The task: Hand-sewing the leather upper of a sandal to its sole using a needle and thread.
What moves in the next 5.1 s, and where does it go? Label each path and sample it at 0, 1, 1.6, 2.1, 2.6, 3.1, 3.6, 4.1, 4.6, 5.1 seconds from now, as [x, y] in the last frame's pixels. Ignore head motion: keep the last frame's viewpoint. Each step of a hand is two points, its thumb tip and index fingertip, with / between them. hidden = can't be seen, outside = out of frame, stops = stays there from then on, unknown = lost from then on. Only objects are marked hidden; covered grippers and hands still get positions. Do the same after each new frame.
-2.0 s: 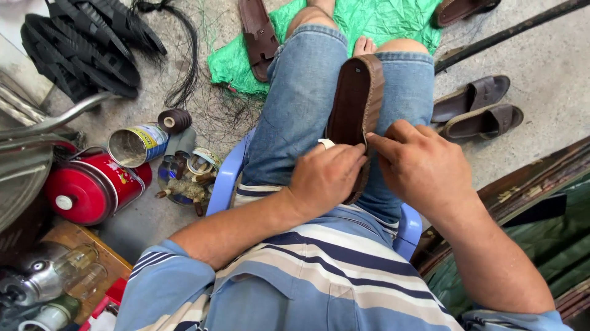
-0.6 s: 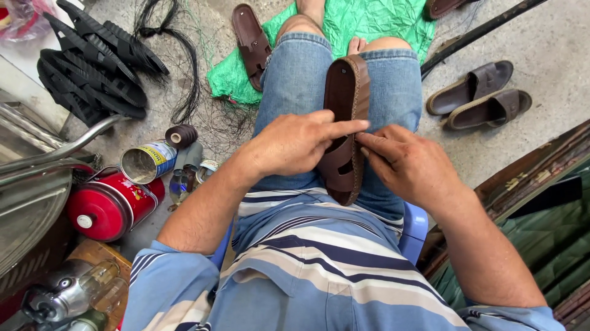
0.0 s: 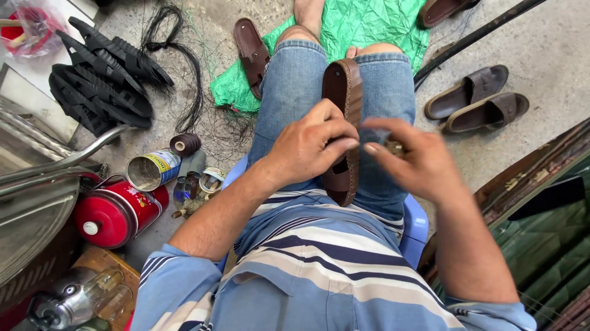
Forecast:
metal stitching awl: [392, 145] [375, 144] [385, 140] [361, 140] [347, 136] [344, 136] [344, 135] [383, 131] [367, 146] [578, 120]
dark sewing thread: hidden [328, 137] [318, 135] [309, 134] [315, 138] [322, 142] [347, 140] [371, 139] hidden hidden
left hand: [353, 143]/[355, 138] [315, 144]/[320, 134] [316, 141]/[330, 133] [245, 95]/[252, 85] [335, 153]/[331, 146] [296, 150]/[296, 146] [325, 140]/[347, 116] [360, 152]/[363, 125] [345, 156]/[346, 151] [317, 145]/[329, 124]
right hand: [367, 151]/[365, 128] [372, 147]/[366, 134] [360, 137]/[360, 132] [383, 154]/[359, 135] [368, 151]/[349, 132] [356, 149]/[351, 138] [355, 153]/[347, 137] [409, 153]/[384, 126] [360, 150]/[365, 137] [559, 91]/outside

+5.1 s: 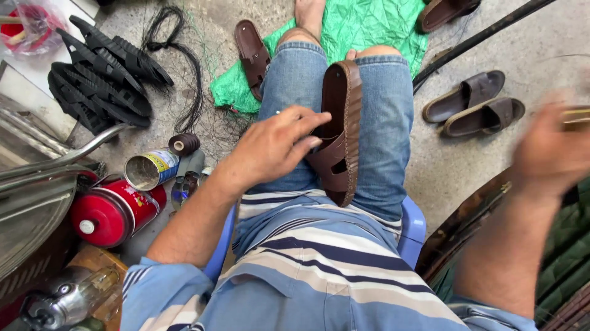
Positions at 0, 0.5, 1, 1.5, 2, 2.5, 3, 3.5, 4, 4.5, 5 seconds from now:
metal stitching awl: [575, 118] [381, 132] [386, 136] [395, 138] [352, 132] [350, 134] [349, 131] [350, 130] [382, 130] [365, 142] [376, 137]
dark sewing thread: hidden hidden hidden [286, 124] [298, 128] [310, 132] [323, 137] [345, 135] [369, 132] hidden hidden
left hand: [316, 142]/[328, 121] [271, 89]/[284, 109] [315, 129]/[341, 112] [202, 89]/[204, 83] [331, 145]/[333, 136] [349, 149]/[348, 137] [297, 141]/[301, 140] [330, 131]/[337, 108] [348, 143]/[359, 112] [339, 154]/[342, 145] [319, 147]/[330, 128]
right hand: [557, 89]/[588, 107] [357, 127]/[356, 121] [357, 126]/[357, 119] [409, 157]/[390, 131] [378, 141]/[351, 128] [372, 141]/[352, 128] [365, 146]/[357, 136] [361, 145]/[356, 133] [411, 150]/[382, 122] [353, 147]/[368, 145] [580, 90]/[583, 86]

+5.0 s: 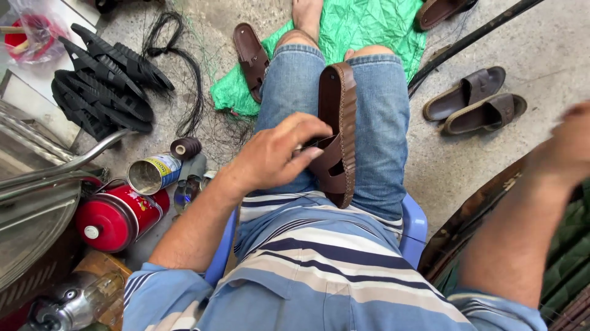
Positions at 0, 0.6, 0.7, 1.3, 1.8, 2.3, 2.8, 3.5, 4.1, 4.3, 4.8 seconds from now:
metal stitching awl: [373, 139] [388, 132] [387, 131] [385, 135] [347, 134] [344, 135] [341, 133] [378, 128] [381, 139] [359, 137] [372, 133]
dark sewing thread: hidden [297, 126] [295, 123] [308, 130] [317, 136] [317, 137] [318, 139] [361, 129] [338, 132] [332, 133] hidden
left hand: [317, 150]/[327, 131] [217, 89]/[231, 99] [164, 76]/[186, 92] [313, 134]/[333, 119] [293, 123]/[295, 108] [335, 149]/[336, 139] [293, 145]/[298, 140] [324, 134]/[354, 121] [339, 138]/[341, 131] [342, 151]/[344, 146] [316, 139]/[330, 122]
right hand: [577, 91]/[580, 87] [363, 132]/[362, 126] [363, 132]/[361, 126] [359, 132]/[357, 124] [371, 148]/[347, 131] [361, 148]/[348, 129] [358, 148]/[350, 136] [405, 145]/[378, 122] [346, 139]/[349, 146] [364, 140]/[364, 128] [396, 136]/[392, 119]

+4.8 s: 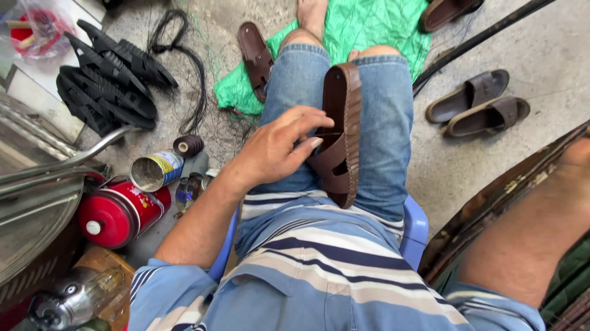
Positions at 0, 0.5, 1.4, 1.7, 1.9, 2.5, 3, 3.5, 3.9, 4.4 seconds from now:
metal stitching awl: [373, 134] [386, 130] [388, 134] [351, 131] [350, 131] [353, 132] [345, 130] [349, 130] [348, 131] [380, 130]
dark sewing thread: hidden hidden [305, 137] hidden hidden hidden hidden hidden hidden [367, 134]
left hand: [319, 140]/[333, 123] [291, 132]/[308, 143] [249, 98]/[256, 95] [334, 145]/[336, 129] [335, 143]/[337, 137] [347, 143]/[347, 134] [338, 142]/[343, 131] [312, 142]/[321, 141] [334, 142]/[351, 115] [346, 141]/[359, 116]
right hand: [398, 138]/[394, 121] [361, 127]/[361, 121] [407, 149]/[385, 127] [377, 142]/[351, 127] [379, 139]/[351, 127] [369, 138]/[357, 124] [360, 135]/[355, 129] [370, 141]/[357, 131] [366, 146]/[354, 131] [411, 151]/[379, 122]

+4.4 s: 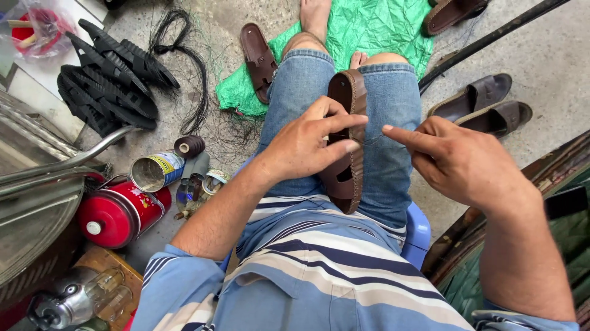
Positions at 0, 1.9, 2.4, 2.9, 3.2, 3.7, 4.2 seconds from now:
metal stitching awl: [386, 134] hidden [403, 137] [398, 136] [394, 142] [363, 131] [354, 133]
dark sewing thread: [373, 139] hidden hidden hidden hidden [320, 130] hidden
left hand: [352, 145]/[366, 120] [332, 158]/[341, 140] [315, 153]/[322, 156] [326, 142]/[340, 129] [352, 155]/[355, 139] [280, 125]/[285, 115] [346, 143]/[345, 137]

